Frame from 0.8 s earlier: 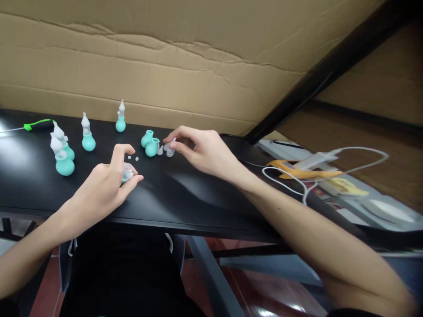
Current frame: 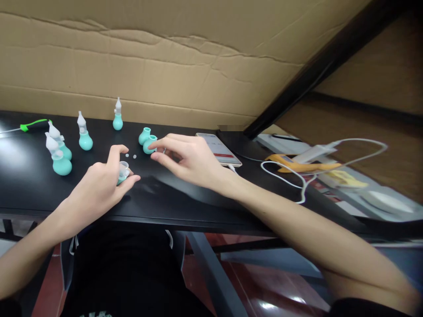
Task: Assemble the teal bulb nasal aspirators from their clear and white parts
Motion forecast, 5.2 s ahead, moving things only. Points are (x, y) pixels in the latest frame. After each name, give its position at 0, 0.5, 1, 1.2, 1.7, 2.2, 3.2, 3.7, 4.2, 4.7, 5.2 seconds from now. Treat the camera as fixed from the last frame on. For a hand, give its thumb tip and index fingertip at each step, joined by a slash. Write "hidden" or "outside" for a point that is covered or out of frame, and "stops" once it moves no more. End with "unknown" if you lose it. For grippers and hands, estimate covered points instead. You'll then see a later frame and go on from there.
teal bulb: (122, 179) (119, 184) (120, 186) (120, 187) (120, 184) (120, 184) (121, 207) (122, 210) (128, 212) (126, 214) (121, 189)
left hand: (132, 177)/(128, 155) (126, 177)/(114, 173) (123, 176)/(111, 173) (123, 175)/(112, 173) (123, 175)/(112, 171) (123, 176)/(113, 171) (137, 182)/(128, 168) (132, 187)/(124, 171) (140, 186)/(132, 172) (140, 188)/(130, 171) (135, 186)/(135, 146)
right hand: (151, 155)/(148, 154) (119, 171)/(128, 175) (121, 170)/(127, 172) (120, 174)/(127, 174) (125, 166)/(129, 172) (125, 165)/(131, 171) (128, 170)/(134, 176) (133, 171)/(114, 183) (135, 170)/(122, 182) (136, 170)/(135, 187) (138, 169)/(123, 174)

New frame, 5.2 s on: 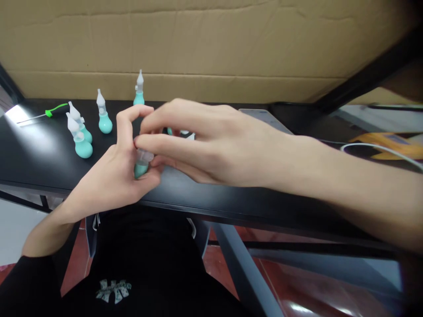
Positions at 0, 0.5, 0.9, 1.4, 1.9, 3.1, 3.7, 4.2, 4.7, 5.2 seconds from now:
teal bulb: (140, 171) (148, 168) (155, 174) (156, 161) (148, 164) (153, 160) (176, 127) (181, 134) (185, 133) (185, 133)
clear connector: (145, 157) (167, 163) (189, 170) (224, 82) (212, 130) hidden (212, 136) stops
teal bulb: (84, 149) (84, 149) (84, 149) (84, 149) (84, 149) (84, 149) (84, 149) (85, 144) (100, 146) (154, 174)
clear connector: (79, 137) (79, 137) (79, 137) (79, 137) (79, 137) (79, 137) (79, 137) (79, 130) (95, 134) (158, 157)
white nozzle tip: (73, 125) (73, 125) (73, 125) (73, 125) (73, 125) (73, 125) (73, 125) (74, 116) (93, 123) (164, 142)
left hand: (156, 168)/(158, 122) (177, 184)/(164, 158) (179, 190)/(171, 160) (167, 177)/(160, 164) (158, 170)/(148, 165) (157, 169)/(147, 149) (124, 130)/(113, 109) (78, 124)/(64, 119) (99, 135)/(84, 121) (167, 164)/(156, 139)
right hand: (162, 147)/(143, 155) (164, 172)/(158, 166) (195, 186)/(192, 174) (216, 91)/(203, 93) (213, 135)/(210, 134) (168, 164)/(164, 161) (179, 127)/(181, 131) (183, 130)/(191, 131) (174, 124)/(181, 128) (156, 153)/(177, 162)

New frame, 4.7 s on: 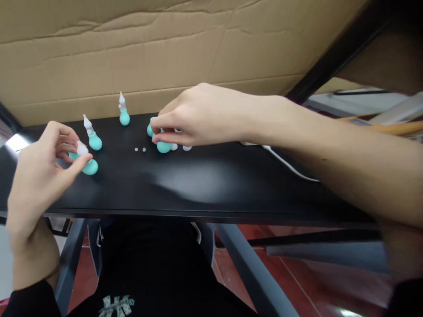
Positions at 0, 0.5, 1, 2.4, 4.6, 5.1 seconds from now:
teal bulb: (90, 166) (139, 186) (139, 188) (135, 186) stops
clear connector: (85, 157) (141, 171) (142, 175) (133, 172) stops
white nozzle tip: (81, 148) (140, 158) (142, 166) (160, 107) (157, 72) (157, 119)
left hand: (90, 157)/(75, 146) (151, 176)/(135, 156) (150, 174)/(135, 161) (139, 174)/(132, 175) unknown
right hand: (155, 138)/(163, 140) (135, 169)/(157, 173) (133, 166)/(152, 173) (142, 105)/(180, 112) (139, 105)/(188, 105) (159, 119)/(169, 129)

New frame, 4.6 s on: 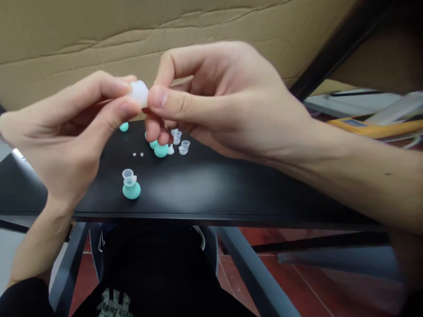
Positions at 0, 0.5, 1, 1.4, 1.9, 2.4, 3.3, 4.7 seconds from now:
teal bulb: (132, 190) (132, 190) (132, 190) (132, 190) (132, 190) (132, 190) (115, 190) (146, 178)
clear connector: (129, 178) (129, 178) (129, 178) (129, 178) (129, 178) (129, 178) (113, 176) (155, 169)
white nozzle tip: (138, 93) (150, 127) (142, 123) (168, 140) (177, 158) (175, 158) hidden (175, 155)
right hand: (127, 118)/(169, 117) (154, 127)/(163, 136) (154, 119)/(157, 128) (173, 138)/(182, 141) (186, 146)/(186, 154) (182, 146)/(183, 152) (128, 181)/(130, 178) (159, 177)/(140, 160)

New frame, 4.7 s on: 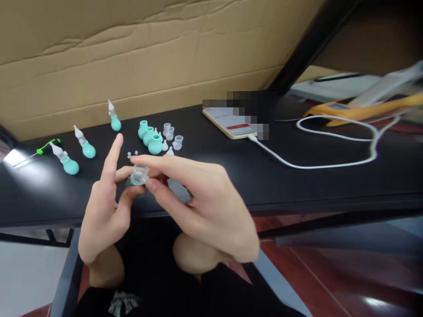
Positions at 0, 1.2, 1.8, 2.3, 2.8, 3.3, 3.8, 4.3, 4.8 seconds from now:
teal bulb: (134, 183) (135, 182) (122, 186) (111, 182) stops
clear connector: (139, 174) (138, 171) (119, 172) (109, 170) stops
small translucent valve disc: hidden hidden hidden hidden (140, 168) (137, 162) (136, 162) (130, 159) (129, 158)
left hand: (137, 181)/(123, 131) (129, 184)/(136, 138) (120, 177)/(120, 170) (111, 175)/(110, 168) (114, 176)/(114, 169) (115, 177)/(114, 168) stops
right hand: (152, 177)/(132, 162) (151, 175)/(129, 164) (145, 170)/(142, 179) (146, 172)/(142, 181) (155, 169)/(149, 177) (150, 173)/(140, 170) (141, 172)/(139, 172) (134, 173)/(133, 161) (128, 173)/(130, 158)

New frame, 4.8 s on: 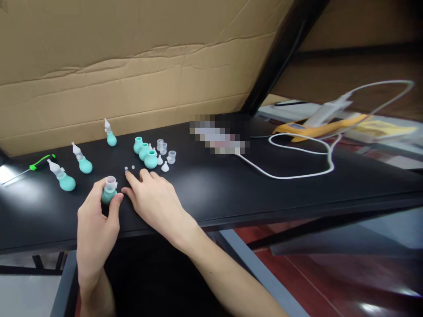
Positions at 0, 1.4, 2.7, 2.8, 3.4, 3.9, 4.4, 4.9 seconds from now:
teal bulb: (109, 197) (128, 211) (124, 201) (124, 201) (125, 201) (124, 199) (129, 202) (133, 203)
clear connector: (110, 184) (143, 190) (183, 164) (185, 164) (183, 168) stops
left hand: (117, 192)/(114, 180) (117, 205)/(137, 206) (129, 202)/(131, 194) (129, 202)/(131, 194) (129, 202)/(131, 194) (130, 202)/(127, 191) (136, 211)/(129, 197) (131, 211)/(136, 189)
right hand: (127, 187)/(127, 173) (144, 180)/(138, 193) (187, 167)/(183, 162) (188, 167)/(182, 161) (193, 167)/(174, 162) (184, 167)/(175, 159) (185, 165)/(172, 165) (145, 210)/(139, 211)

